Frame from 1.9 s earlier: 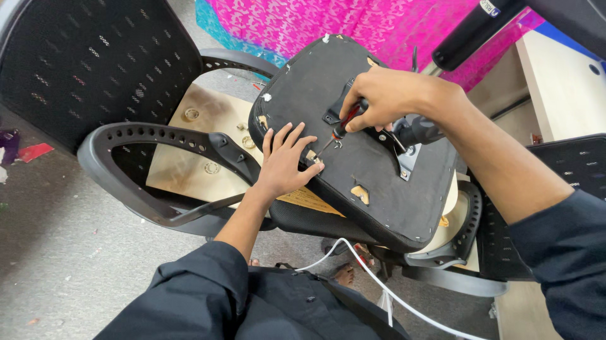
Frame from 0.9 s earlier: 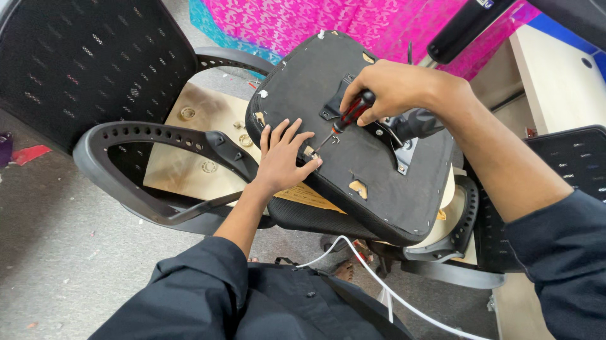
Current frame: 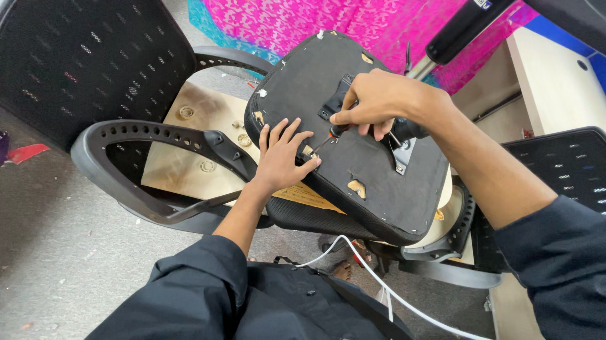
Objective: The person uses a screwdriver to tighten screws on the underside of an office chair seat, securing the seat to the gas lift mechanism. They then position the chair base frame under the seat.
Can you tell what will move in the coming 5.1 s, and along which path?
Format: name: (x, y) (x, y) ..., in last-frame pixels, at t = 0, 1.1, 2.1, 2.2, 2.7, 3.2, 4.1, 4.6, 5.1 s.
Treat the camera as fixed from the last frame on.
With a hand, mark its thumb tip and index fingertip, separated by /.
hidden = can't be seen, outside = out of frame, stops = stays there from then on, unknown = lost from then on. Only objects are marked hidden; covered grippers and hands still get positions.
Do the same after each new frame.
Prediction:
right hand: (338, 121)/(350, 122) (343, 120)/(352, 123) (339, 127)/(337, 129) (341, 127)/(339, 129) (364, 136)/(341, 111) (347, 129)/(338, 119) (360, 131)/(346, 114) (349, 135)/(345, 125) (345, 135)/(371, 142)

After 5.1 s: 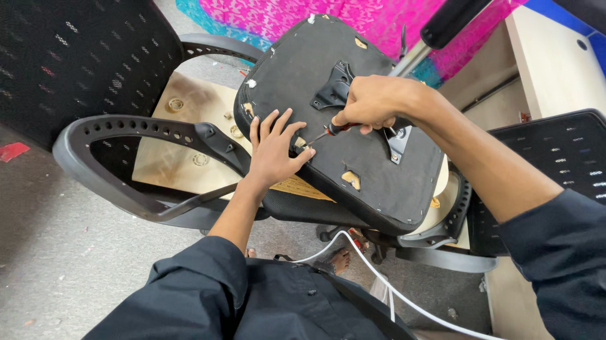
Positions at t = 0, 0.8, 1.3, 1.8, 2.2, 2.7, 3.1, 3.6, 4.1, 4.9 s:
red and black screwdriver: (333, 128) (349, 125) (348, 166) (413, 172) (483, 192) (485, 218) (456, 224) (444, 225) (463, 217) (481, 245)
black perforated loop armrest: (460, 208) (460, 208) (460, 208) (460, 208) (460, 208) (460, 208) (460, 208) (460, 208) (522, 187) (569, 193)
left hand: (312, 154)/(302, 125) (298, 144)/(297, 124) (292, 143)/(290, 135) (375, 161)/(380, 154) (462, 186)/(464, 179) (436, 216)/(428, 209) (402, 216)/(381, 200) (406, 218)/(387, 207) (408, 214)/(387, 214) (429, 224)/(409, 228)
right hand: (336, 124)/(364, 131) (355, 137)/(354, 135) (356, 174)/(352, 175) (424, 180)/(412, 187) (468, 196)/(471, 201) (466, 216)/(469, 223) (443, 224)/(445, 227) (432, 220)/(434, 228) (448, 212)/(450, 220) (467, 237)/(460, 238)

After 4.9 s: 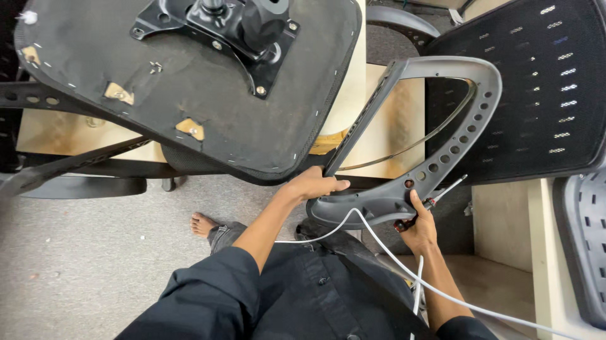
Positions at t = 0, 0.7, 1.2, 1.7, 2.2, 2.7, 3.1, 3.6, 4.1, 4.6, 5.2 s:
red and black screwdriver: (431, 202) (437, 193) (430, 170) (392, 135) (354, 104) (341, 121) (339, 116) (333, 115) (329, 112) stops
black perforated loop armrest: (454, 149) (444, 139) (414, 109) (349, 76) (290, 57) (247, 19) (241, 25) (227, 25) (213, 19) stops
left hand: (346, 185)/(332, 188) (326, 184)/(324, 166) (272, 142)/(271, 146) (214, 141)/(213, 140) (173, 139)/(165, 147) (160, 111)/(155, 126) (163, 125)/(163, 135) (157, 136)/(169, 137) (151, 134)/(76, 138) (157, 128)/(133, 105) (124, 128)/(112, 117)
right hand: (413, 193)/(408, 195) (410, 194)/(409, 185) (399, 173)/(398, 165) (364, 139)/(360, 129) (333, 97)/(333, 106) (318, 124)/(323, 133) (313, 131)/(316, 129) (308, 130)/(313, 130) (307, 126)/(314, 125) (313, 125)/(320, 132) (313, 124)/(319, 134)

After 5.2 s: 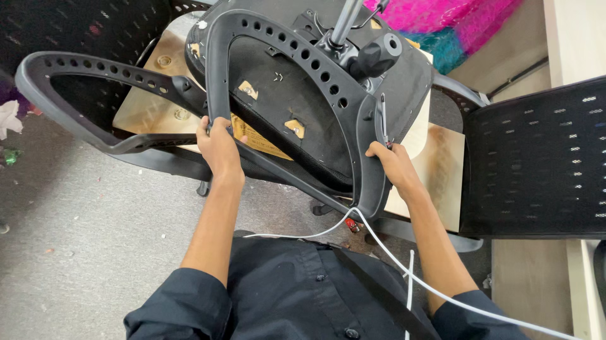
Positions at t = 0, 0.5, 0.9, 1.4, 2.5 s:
red and black screwdriver: (386, 142) (388, 142) (392, 141) (397, 142) (427, 163)
black perforated loop armrest: (312, 61) (313, 64) (316, 69) (320, 71) (365, 74)
black perforated loop armrest: (129, 73) (129, 73) (129, 73) (130, 78) (49, 139)
left hand: (226, 122)/(209, 115) (224, 120)/(211, 115) (162, 135)/(177, 141) (147, 132)/(158, 133) (157, 235)/(157, 221)
right hand: (371, 149)/(372, 160) (373, 152)/(375, 159) (378, 153)/(377, 160) (381, 153)/(384, 155) (404, 177)/(398, 173)

